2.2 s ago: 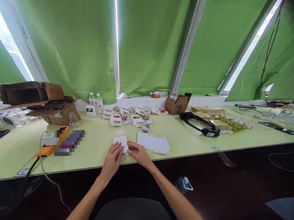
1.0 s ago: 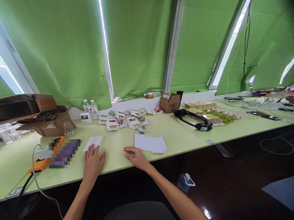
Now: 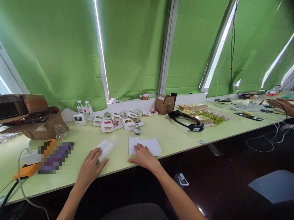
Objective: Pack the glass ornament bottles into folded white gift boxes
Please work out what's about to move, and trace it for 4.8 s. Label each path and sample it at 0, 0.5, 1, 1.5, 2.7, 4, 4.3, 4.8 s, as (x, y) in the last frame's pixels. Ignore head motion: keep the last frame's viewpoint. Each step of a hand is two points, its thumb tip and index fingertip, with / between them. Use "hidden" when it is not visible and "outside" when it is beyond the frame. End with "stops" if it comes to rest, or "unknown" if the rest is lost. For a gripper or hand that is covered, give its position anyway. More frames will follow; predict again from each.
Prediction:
white gift box with window: (104, 149) (110, 158) (106, 156) (95, 153) (89, 142) stops
white foldable cardboard insert: (145, 146) (144, 148) (142, 151) (141, 151) (127, 150) (112, 147) (110, 146) (107, 149)
left hand: (106, 161)/(103, 151) (110, 171)/(111, 160) (103, 164)/(105, 153) (94, 156)/(88, 150) (99, 158)/(98, 155) (98, 154)/(93, 146) (100, 154)/(102, 149) (108, 156)/(107, 152)
right hand: (129, 161)/(134, 147) (130, 168)/(133, 151) (134, 170)/(133, 158) (132, 164)/(131, 158) (120, 164)/(117, 159) (128, 149)/(127, 149) (126, 149)/(125, 150) (124, 152)/(121, 153)

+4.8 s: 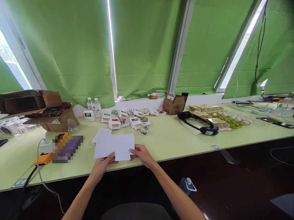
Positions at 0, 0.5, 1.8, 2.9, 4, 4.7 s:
left hand: (115, 152)/(114, 149) (114, 153)/(114, 149) (121, 161)/(122, 157) (120, 158)/(121, 157) (119, 157)/(120, 157) (119, 158)/(119, 159)

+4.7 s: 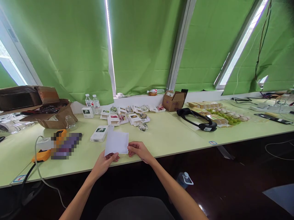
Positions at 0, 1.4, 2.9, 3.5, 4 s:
left hand: (118, 154)/(118, 155) (115, 150)/(116, 143) stops

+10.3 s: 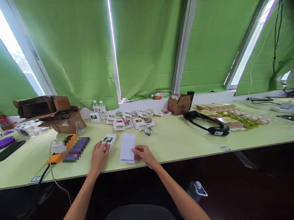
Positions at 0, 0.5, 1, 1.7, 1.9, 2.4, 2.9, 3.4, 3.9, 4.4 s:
white gift box with window: (108, 142) (110, 147) (111, 148) (113, 149) (112, 148) (110, 149) (106, 147) (110, 149) (112, 149) (114, 150)
left hand: (109, 146)/(108, 144) (110, 151)/(107, 147) (113, 154)/(109, 149) (114, 156)/(111, 150) (112, 157)/(109, 150) (111, 153)/(107, 148) (108, 151)/(104, 144) (106, 149)/(105, 144) (108, 149)/(103, 140) (111, 152)/(106, 139)

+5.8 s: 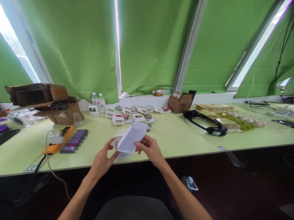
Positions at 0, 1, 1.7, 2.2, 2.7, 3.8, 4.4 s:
white gift box with window: (122, 151) (126, 153) stops
white foldable cardboard insert: (131, 137) (132, 139) (131, 139) (129, 140) (129, 141) (125, 142) (124, 143)
left hand: (118, 152)/(115, 139) (120, 154)/(118, 140) (120, 154)/(119, 142) stops

